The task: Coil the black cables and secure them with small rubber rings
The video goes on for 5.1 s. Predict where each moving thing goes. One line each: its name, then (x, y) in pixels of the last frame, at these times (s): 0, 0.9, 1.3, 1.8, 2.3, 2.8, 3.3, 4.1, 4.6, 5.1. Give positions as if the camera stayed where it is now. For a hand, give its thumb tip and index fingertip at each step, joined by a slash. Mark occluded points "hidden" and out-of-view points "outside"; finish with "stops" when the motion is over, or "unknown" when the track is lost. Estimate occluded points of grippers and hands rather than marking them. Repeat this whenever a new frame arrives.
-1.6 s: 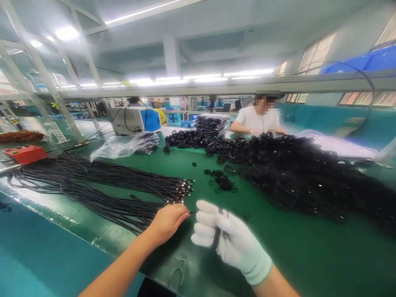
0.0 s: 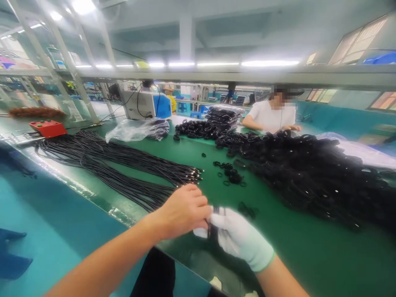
black cable: (213, 229) (213, 231) (213, 225) (216, 234) (219, 236) (214, 225) (215, 223) (212, 224) (248, 199) (269, 196)
left hand: (212, 223)/(203, 219) (207, 211)/(210, 214) (207, 226)/(208, 218) (207, 228)/(216, 226) (213, 229)/(227, 227) (204, 215)/(218, 218) (206, 211)/(213, 204) (205, 213)/(206, 212) (208, 192)/(208, 190) (242, 205)/(243, 204)
right hand: (210, 216)/(204, 213) (211, 225)/(197, 229) (211, 239)/(200, 252) (213, 254)/(205, 270) (214, 250)/(202, 274) (216, 239)/(208, 202) (209, 224)/(199, 217) (201, 225)/(201, 231) (248, 188)/(238, 185) (269, 181)/(263, 180)

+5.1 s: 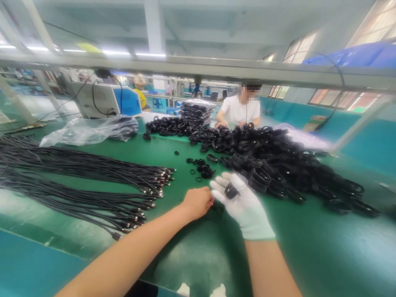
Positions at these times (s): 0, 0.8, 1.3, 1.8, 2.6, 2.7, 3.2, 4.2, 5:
black cable: (231, 191) (211, 193) (204, 201) (195, 211) (182, 219) (182, 218) (188, 215) (177, 207) (168, 214)
small black rubber ring: hidden (192, 197) (188, 209) (183, 227) (186, 236) (184, 233) (175, 215) hidden hidden
left hand: (211, 202)/(212, 200) (189, 199)/(190, 203) unknown
right hand: (231, 176)/(227, 175) (196, 189)/(201, 185) unknown

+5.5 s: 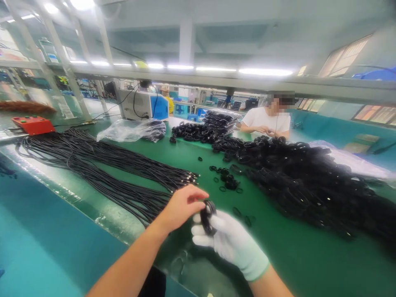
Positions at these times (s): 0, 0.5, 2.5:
left hand: (200, 204)/(208, 198) (201, 201)/(206, 192) (158, 185)/(165, 187)
right hand: (212, 217)/(200, 209) (209, 220)/(201, 209) (223, 199)/(222, 191)

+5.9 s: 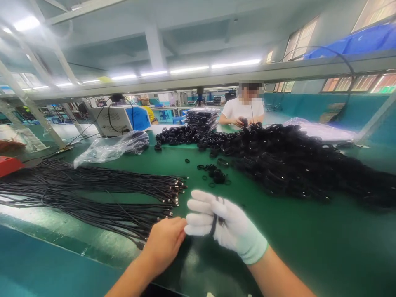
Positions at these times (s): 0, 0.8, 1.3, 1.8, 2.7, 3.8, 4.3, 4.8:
black cable: (214, 225) (205, 239) (199, 236) (199, 231) (190, 243) (191, 237) (191, 252) (196, 260)
left hand: (186, 231)/(188, 237) (188, 213)/(193, 218) (193, 241)/(190, 242) unknown

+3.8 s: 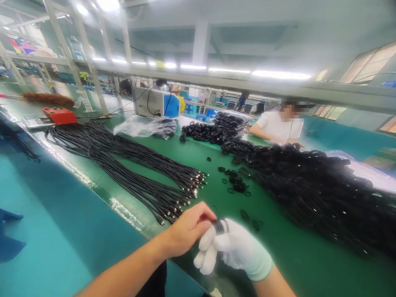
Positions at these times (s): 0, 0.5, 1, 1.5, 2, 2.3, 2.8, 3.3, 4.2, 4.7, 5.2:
black cable: (219, 229) (220, 242) (226, 251) (218, 238) (217, 231) (214, 232) (212, 231) (215, 229) (226, 226) (237, 226) (237, 210)
left hand: (209, 224)/(214, 221) (209, 235)/(216, 233) (218, 240)/(235, 236) (210, 224)/(223, 226) (208, 217)/(218, 213) (207, 218)/(210, 215) (204, 221)/(205, 220) (205, 214)/(209, 213) (215, 213)/(220, 213) (245, 214)/(245, 215) (227, 213)/(219, 219)
right hand: (218, 240)/(206, 249) (218, 265)/(207, 283) (222, 272)/(207, 291) (237, 229)/(222, 208) (213, 236)/(200, 223) (211, 232)/(198, 224) (203, 236)/(195, 230) (206, 228)/(199, 229) (220, 239)/(213, 231) (239, 241)/(217, 225) (223, 209)/(226, 205)

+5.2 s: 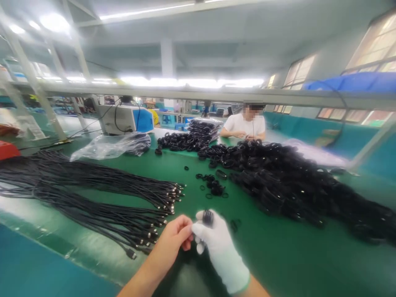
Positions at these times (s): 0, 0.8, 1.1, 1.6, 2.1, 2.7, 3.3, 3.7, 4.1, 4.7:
black cable: (208, 220) (212, 218) (200, 232) (194, 234) (195, 237) (202, 231) (195, 238) (195, 237) (193, 232) (191, 229)
small black rubber ring: (191, 233) (194, 242) (195, 236) (189, 243) (186, 245) hidden hidden hidden hidden hidden
left hand: (197, 227)/(192, 235) (187, 259)/(194, 238) (192, 256)/(199, 220) (184, 247)/(186, 244) (181, 244)/(189, 253) (190, 226)/(198, 212) (187, 228)/(201, 225) (185, 224)/(195, 219) (182, 222)/(190, 217) (186, 222)/(187, 225)
right hand: (192, 225)/(198, 217) (198, 234)/(197, 217) (186, 255)/(186, 225) (186, 252)/(190, 214) (186, 259)/(184, 230) (197, 248)/(187, 224) (191, 251)/(183, 247) (199, 225)/(186, 233) (200, 216)/(185, 226) (189, 238)/(184, 224)

